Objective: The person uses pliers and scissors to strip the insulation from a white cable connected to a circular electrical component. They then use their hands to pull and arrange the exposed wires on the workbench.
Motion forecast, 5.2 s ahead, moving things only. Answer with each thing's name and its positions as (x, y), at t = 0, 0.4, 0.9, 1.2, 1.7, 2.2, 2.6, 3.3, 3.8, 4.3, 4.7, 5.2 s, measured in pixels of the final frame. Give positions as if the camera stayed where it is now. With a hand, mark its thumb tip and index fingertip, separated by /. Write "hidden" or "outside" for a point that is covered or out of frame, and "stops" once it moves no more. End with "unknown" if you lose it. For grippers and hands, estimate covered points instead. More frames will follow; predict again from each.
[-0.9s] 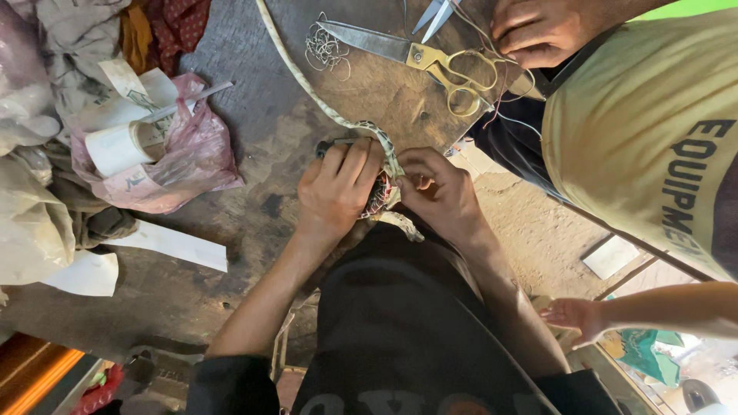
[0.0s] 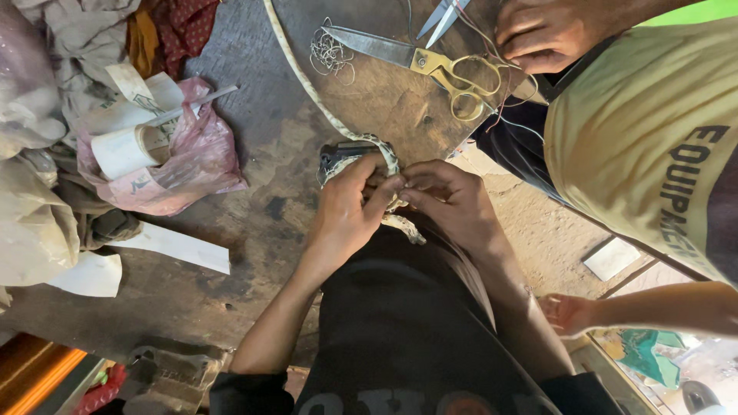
white sheathed cable: (348, 134) (352, 131) (343, 148) (336, 153) (352, 139) (353, 133) (347, 139) (351, 131) (346, 122) (346, 137) (346, 129) (357, 113)
left hand: (399, 181)/(389, 168) (399, 180)/(400, 171) (393, 193)/(390, 177) (387, 191)/(380, 181) (394, 203)/(389, 178) (384, 195)/(389, 175) (391, 192)/(384, 178) (381, 177)/(388, 156) (375, 181)/(386, 146) (386, 174)/(387, 160) (380, 174)/(381, 155) (391, 163)/(400, 137)
right hand: (408, 195)/(406, 175) (413, 186)/(411, 173) (403, 176)/(405, 164) (416, 204)/(430, 180) (398, 205)/(406, 188) (410, 200)/(415, 190) (405, 203)/(407, 189) (396, 191)/(399, 183) (395, 185)/(399, 179) (400, 190)/(404, 187) (397, 189)/(403, 187) (407, 176)/(398, 169)

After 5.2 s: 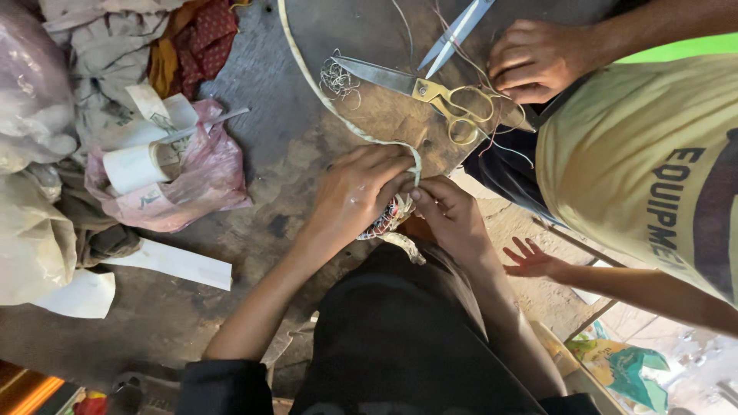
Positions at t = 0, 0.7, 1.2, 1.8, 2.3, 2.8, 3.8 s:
white sheathed cable: (368, 137) (371, 132) (372, 135) (384, 138) (391, 142) (373, 147) (363, 123)
circular motor stator with windings: (369, 204) (365, 195) (368, 188) (375, 184) (367, 185) stops
left hand: (401, 182)/(410, 159) (400, 214)/(404, 196) (402, 216)/(401, 205) (401, 207)/(402, 195) (414, 246)/(415, 225) (410, 249)/(408, 224) (430, 196)/(419, 183)
right hand: (414, 195)/(405, 188) (426, 180)/(414, 173) (441, 182)/(439, 176) (423, 217)/(417, 214) (430, 223)/(421, 218) (440, 211)/(418, 212) (464, 83)/(447, 50)

